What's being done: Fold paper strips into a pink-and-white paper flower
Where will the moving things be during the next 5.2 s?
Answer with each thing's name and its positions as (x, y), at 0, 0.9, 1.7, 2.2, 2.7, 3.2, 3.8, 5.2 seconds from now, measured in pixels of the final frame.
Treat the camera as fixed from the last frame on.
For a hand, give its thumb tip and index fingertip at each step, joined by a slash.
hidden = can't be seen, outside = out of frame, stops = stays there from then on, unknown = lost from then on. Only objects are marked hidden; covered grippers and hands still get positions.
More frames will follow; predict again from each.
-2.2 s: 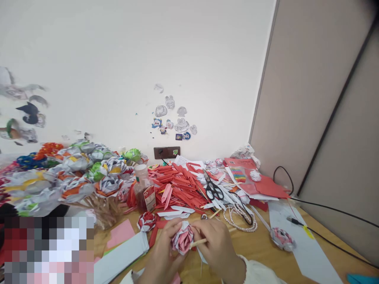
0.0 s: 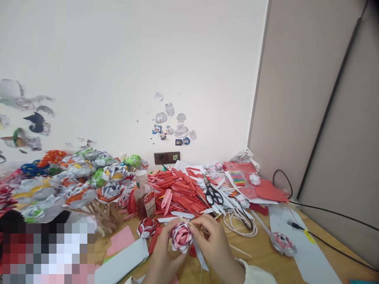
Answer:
thin wooden stick: (218, 240) (213, 240) (218, 245) (216, 242) (210, 241) (210, 242) (216, 240) (207, 229)

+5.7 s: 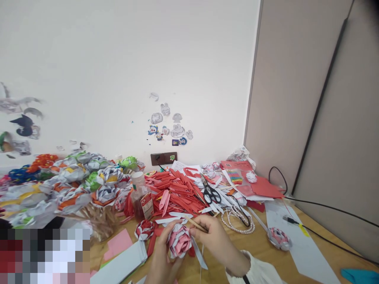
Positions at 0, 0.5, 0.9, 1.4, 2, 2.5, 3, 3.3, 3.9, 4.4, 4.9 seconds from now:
thin wooden stick: (205, 230) (204, 231) (204, 233) (206, 230) (217, 234) (215, 234) (217, 237) (217, 238) (216, 233) stops
left hand: (179, 245)/(175, 224) (179, 242)/(173, 222) (180, 242)/(172, 222) (185, 245)/(182, 223) (188, 254)/(179, 220) (189, 259)/(185, 225) (189, 256)/(188, 228) (188, 255)/(183, 215) (183, 257)/(184, 217) (181, 258)/(189, 227) (181, 258)/(188, 226)
right hand: (188, 230)/(193, 235) (187, 229)/(191, 235) (185, 230)/(190, 236) (194, 221)/(190, 223) (190, 226)/(188, 232) (191, 229)/(186, 230) (192, 231)/(186, 232) (190, 231)/(185, 235) (190, 230)/(187, 233) (191, 230)/(189, 233) (191, 226)/(188, 232)

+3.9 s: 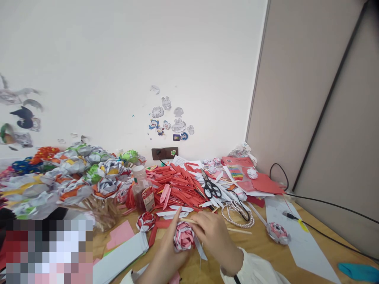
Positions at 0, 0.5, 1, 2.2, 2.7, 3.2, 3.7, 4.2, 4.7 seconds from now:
pink-and-white paper flower: (184, 237) (184, 237) (183, 237) (182, 237) (184, 237) (184, 238) (184, 239) (183, 235) (178, 225)
thin wooden stick: (216, 226) (214, 228) (214, 227) (206, 222) (210, 227) (214, 225) (215, 227) (216, 227) (207, 226)
left hand: (183, 248)/(185, 210) (181, 249)/(190, 220) (181, 249)/(189, 219) (180, 249)/(187, 220) (181, 250)/(190, 221) (181, 250)/(191, 221) (180, 250)/(189, 220) (182, 247)/(187, 219) (187, 235)/(179, 213)

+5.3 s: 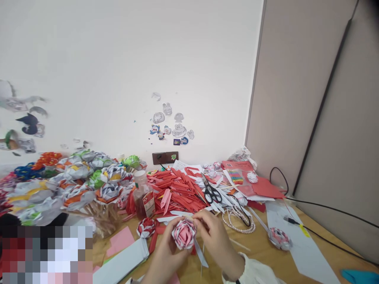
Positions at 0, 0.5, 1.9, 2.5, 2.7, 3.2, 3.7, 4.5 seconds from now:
thin wooden stick: (218, 233) (218, 236) (208, 228) (208, 229) (207, 230) (215, 229) (219, 233) (219, 235)
left hand: (189, 245)/(183, 220) (187, 247)/(186, 225) (184, 248)/(186, 226) stops
right hand: (196, 220)/(192, 222) (192, 226)/(188, 228) (190, 225)/(193, 231) (192, 225)/(194, 231) (192, 226)/(195, 232) (193, 227)/(195, 228) (194, 223)/(198, 234) (195, 228)/(191, 232)

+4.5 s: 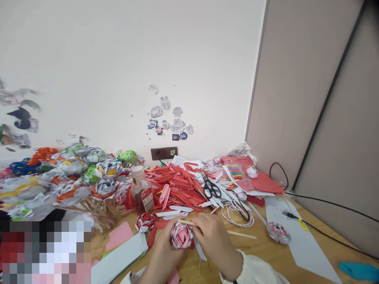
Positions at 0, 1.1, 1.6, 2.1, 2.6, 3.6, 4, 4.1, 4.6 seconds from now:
pink-and-white paper flower: (182, 235) (181, 234) (176, 228) (176, 231) (174, 232) (178, 236) (178, 236) (178, 236) (179, 226)
thin wooden stick: (217, 230) (218, 229) (215, 224) (206, 226) (207, 225) (211, 234) (216, 236) (216, 237) (228, 229)
left hand: (183, 245)/(187, 220) (181, 244)/(186, 218) (186, 234)/(181, 215) (188, 238)/(181, 217) (184, 234)/(178, 220) (180, 240)/(180, 221) (181, 239)/(180, 221) (181, 239)/(180, 221) (185, 233)/(178, 213)
right hand: (194, 223)/(190, 227) (190, 220)/(190, 225) (195, 216)/(189, 217) (189, 230)/(187, 230) (191, 221)/(185, 222) (189, 225)/(188, 231) (188, 224)/(187, 231) (187, 224)/(187, 231) (204, 211)/(199, 213)

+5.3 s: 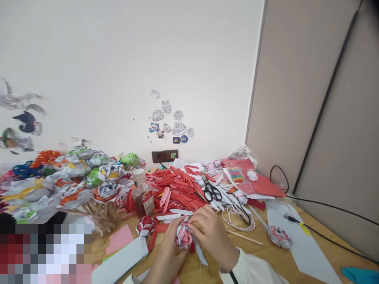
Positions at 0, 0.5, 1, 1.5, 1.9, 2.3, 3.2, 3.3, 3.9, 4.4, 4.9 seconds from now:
left hand: (185, 243)/(186, 219) (180, 247)/(187, 221) (178, 248)/(187, 221) (177, 248)/(188, 221) (177, 248)/(189, 221) (177, 249)/(187, 221) (181, 242)/(180, 218) (180, 243)/(181, 219) (178, 244)/(184, 220) stops

